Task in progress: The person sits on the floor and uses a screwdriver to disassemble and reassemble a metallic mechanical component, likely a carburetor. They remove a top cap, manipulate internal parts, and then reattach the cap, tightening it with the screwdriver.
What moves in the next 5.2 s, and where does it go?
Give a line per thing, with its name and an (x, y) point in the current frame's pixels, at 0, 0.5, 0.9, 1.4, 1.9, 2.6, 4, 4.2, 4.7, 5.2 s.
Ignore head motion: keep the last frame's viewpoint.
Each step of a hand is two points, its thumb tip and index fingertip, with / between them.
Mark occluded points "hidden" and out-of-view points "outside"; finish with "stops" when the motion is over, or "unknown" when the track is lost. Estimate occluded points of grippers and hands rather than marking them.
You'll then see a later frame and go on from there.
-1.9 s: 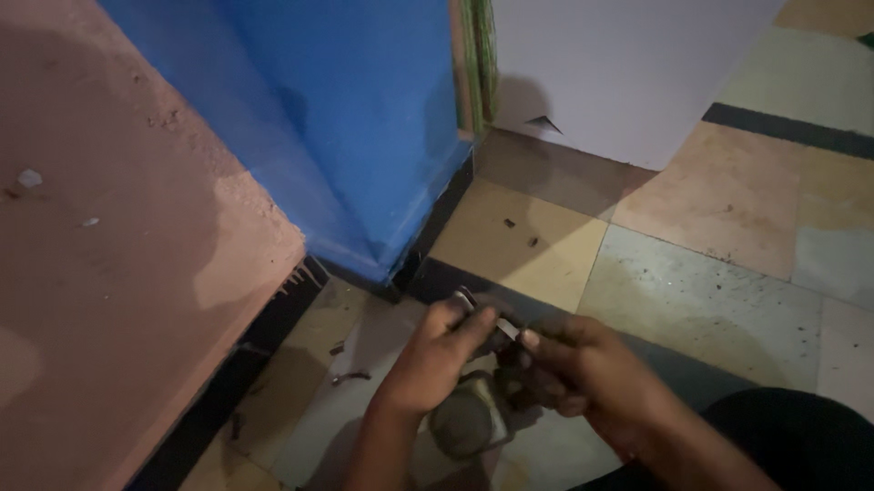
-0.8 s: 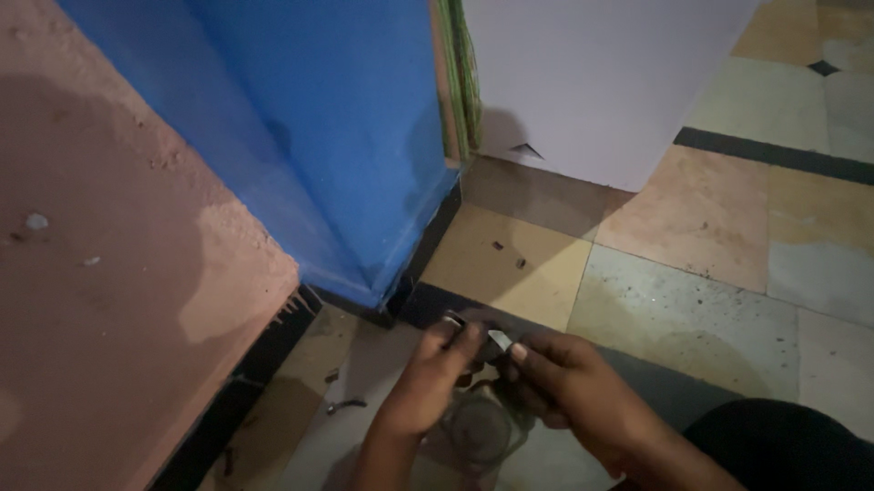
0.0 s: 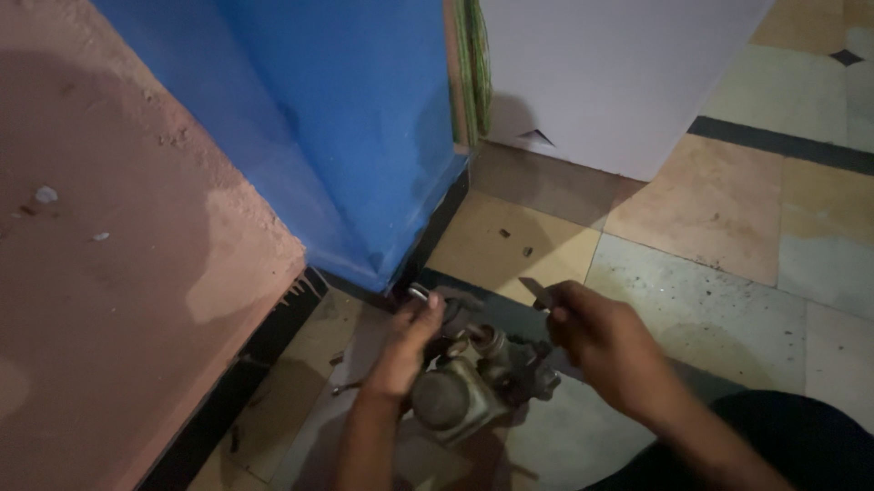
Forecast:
metal master cylinder with capped reservoir and pushrod: (475, 379) (476, 360) (490, 364) (482, 362) (480, 417) (457, 402) (547, 357) (555, 348) (576, 328) (573, 342)
orange-handled knife-like tool: (544, 296) (548, 280) (545, 293) (540, 307) (528, 331) (558, 403) (723, 359) (733, 358) (742, 349) (661, 268)
left hand: (433, 291)/(460, 301) (411, 288)/(414, 294) (402, 292)/(413, 297) (386, 311)/(415, 311) (408, 295)/(451, 325) (321, 294)/(380, 314) (467, 335)/(459, 342) (448, 325)/(439, 330) (439, 322)/(436, 330) (426, 292)/(466, 305)
right hand: (551, 314)/(542, 312) (569, 300)/(553, 288) (561, 310)/(543, 291) (544, 313)/(538, 313) (529, 345)/(511, 323) (531, 338)/(522, 362) (548, 409)/(568, 352) (557, 389)/(581, 344) (561, 337)/(588, 297) (609, 286)/(641, 297)

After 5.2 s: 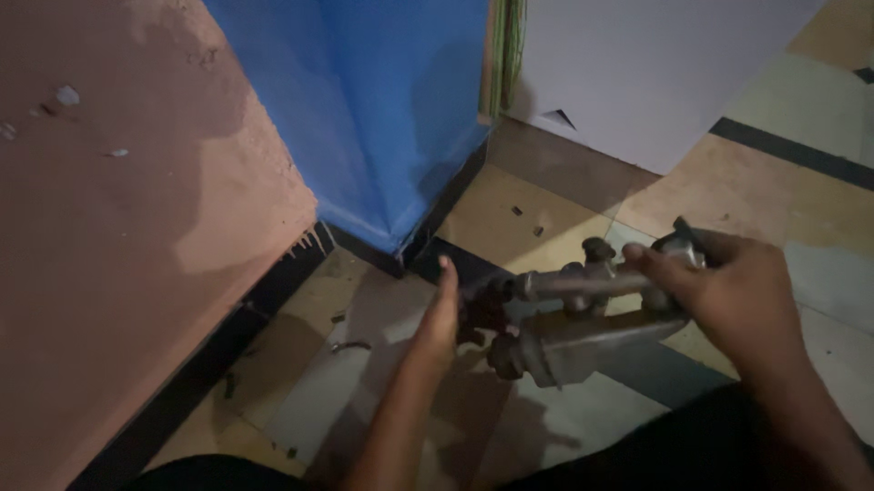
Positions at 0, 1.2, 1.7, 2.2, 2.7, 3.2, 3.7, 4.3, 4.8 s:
metal master cylinder with capped reservoir and pushrod: (590, 314) (497, 272) (536, 311) (528, 303) (545, 293) (536, 300) stops
orange-handled knife-like tool: (690, 245) (652, 279) (636, 284) (619, 289) (602, 294) (620, 278) (667, 262) (728, 322) (556, 320)
left hand: (439, 255)/(475, 274) (501, 306)/(490, 248) (522, 357)/(529, 280) (519, 292)/(521, 255) (571, 277)/(556, 245) (544, 308)/(536, 276) (564, 329)/(535, 277) (562, 327)/(537, 275) (556, 329)/(537, 277)
right hand: (635, 259)/(664, 275) (619, 231)/(604, 240) (575, 259)/(584, 271) (561, 263)/(559, 265) (601, 235)/(579, 265) (639, 240)/(613, 222) (657, 235)/(629, 234) (575, 296)/(587, 297) (556, 305)/(563, 336)

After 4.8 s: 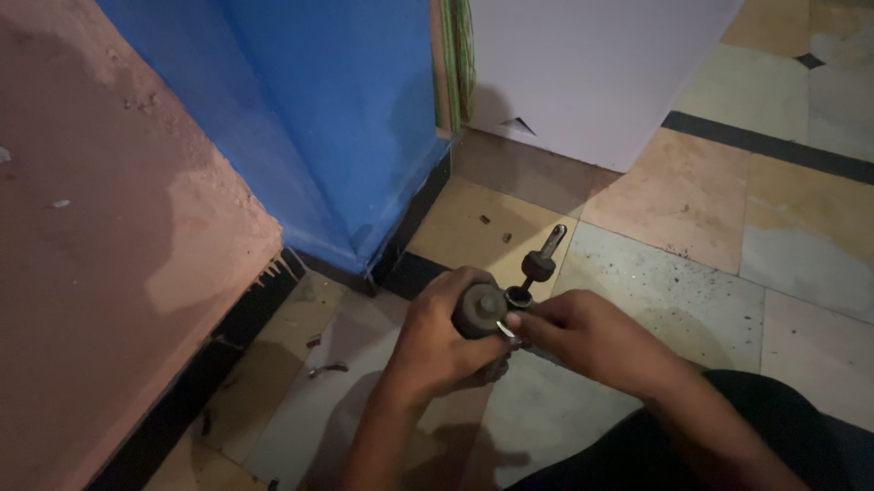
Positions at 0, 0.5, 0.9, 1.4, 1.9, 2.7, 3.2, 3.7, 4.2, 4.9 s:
orange-handled knife-like tool: (513, 333) (520, 325) (520, 306) (637, 335) (646, 287) (619, 250) (620, 268) (618, 277) (617, 278) (620, 291)
right hand: (511, 318)/(523, 347) (515, 315)/(551, 360) (535, 315)/(530, 305) (519, 312)/(525, 308) (545, 298)/(525, 275) (544, 300)/(521, 297) (534, 302)/(523, 295) stops

